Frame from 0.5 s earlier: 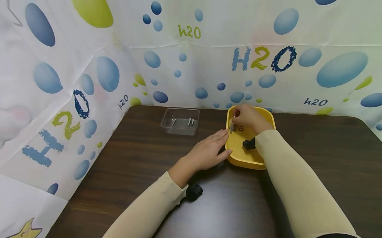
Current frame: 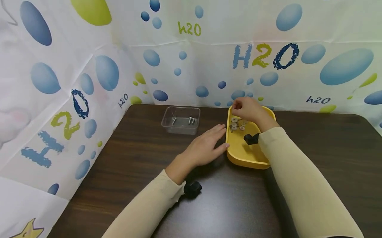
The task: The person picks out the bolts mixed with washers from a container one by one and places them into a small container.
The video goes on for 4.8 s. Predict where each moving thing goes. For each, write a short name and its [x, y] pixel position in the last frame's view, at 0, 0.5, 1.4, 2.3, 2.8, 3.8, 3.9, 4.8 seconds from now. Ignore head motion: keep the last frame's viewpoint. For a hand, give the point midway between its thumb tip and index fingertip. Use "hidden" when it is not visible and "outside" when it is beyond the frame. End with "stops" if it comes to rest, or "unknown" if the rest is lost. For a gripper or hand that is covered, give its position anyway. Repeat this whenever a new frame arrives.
small silver bolt: [234, 107] [217, 95] [183, 112] hidden hidden hidden hidden [190, 120]
left hand: [222, 136] [187, 116] [163, 113] stops
right hand: [229, 111] [212, 96] [177, 113] [176, 123] [176, 123] [176, 123] [176, 123] [183, 98]

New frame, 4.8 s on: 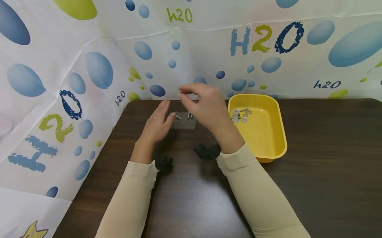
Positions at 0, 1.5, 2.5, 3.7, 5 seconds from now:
right hand: [175, 92] [238, 106] [238, 115] [236, 112] [232, 110]

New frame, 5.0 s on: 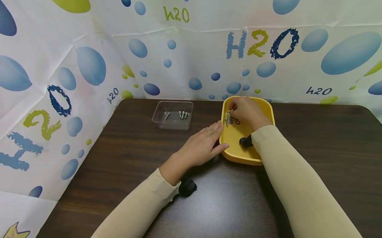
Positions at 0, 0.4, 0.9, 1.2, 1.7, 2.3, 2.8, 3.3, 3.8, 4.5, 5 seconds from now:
small silver bolt: [230, 111] [229, 113] [228, 115] [228, 115] [229, 114] [228, 111] [227, 107] [224, 105] [220, 104] [202, 107] [191, 111]
right hand: [226, 113] [225, 115] [225, 116] [225, 116] [224, 114] [225, 112] [225, 109] [223, 106] [218, 106] [200, 109] [189, 112]

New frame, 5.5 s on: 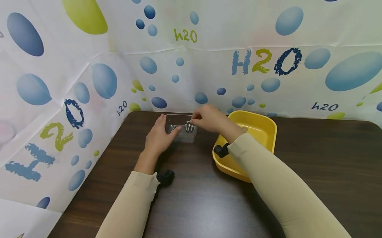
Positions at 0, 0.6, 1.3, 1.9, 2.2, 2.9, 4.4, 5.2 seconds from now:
small silver bolt: [189, 122] [181, 123] [179, 132] [177, 134] [177, 134] [183, 134] stops
right hand: [186, 123] [180, 124] [178, 134] [177, 136] [177, 136] [179, 124] [231, 126] [232, 133]

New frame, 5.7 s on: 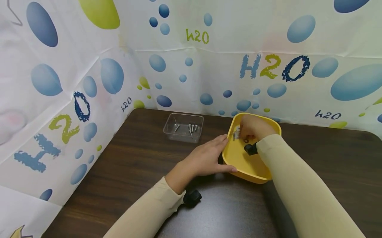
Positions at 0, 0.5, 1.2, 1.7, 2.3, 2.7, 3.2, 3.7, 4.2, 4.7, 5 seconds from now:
small silver bolt: hidden hidden [237, 127] [236, 124] [236, 124] [236, 124] [237, 124] [238, 120] [239, 116] [237, 114] [237, 110]
right hand: [237, 139] [234, 139] [233, 127] [231, 125] [231, 126] [232, 125] [232, 126] [234, 120] [234, 116] [233, 114] [231, 110]

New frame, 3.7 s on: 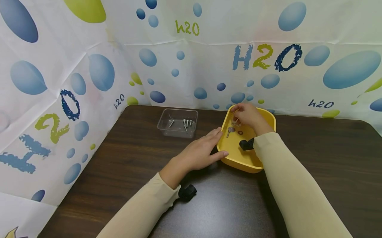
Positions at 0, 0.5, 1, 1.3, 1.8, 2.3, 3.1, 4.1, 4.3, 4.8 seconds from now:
small silver bolt: [233, 113] [233, 109] [232, 107] [231, 103] [216, 101] [200, 102] [182, 120] hidden hidden hidden
right hand: [229, 113] [228, 109] [227, 106] [225, 103] [211, 103] [195, 104] [177, 121] [175, 130] stops

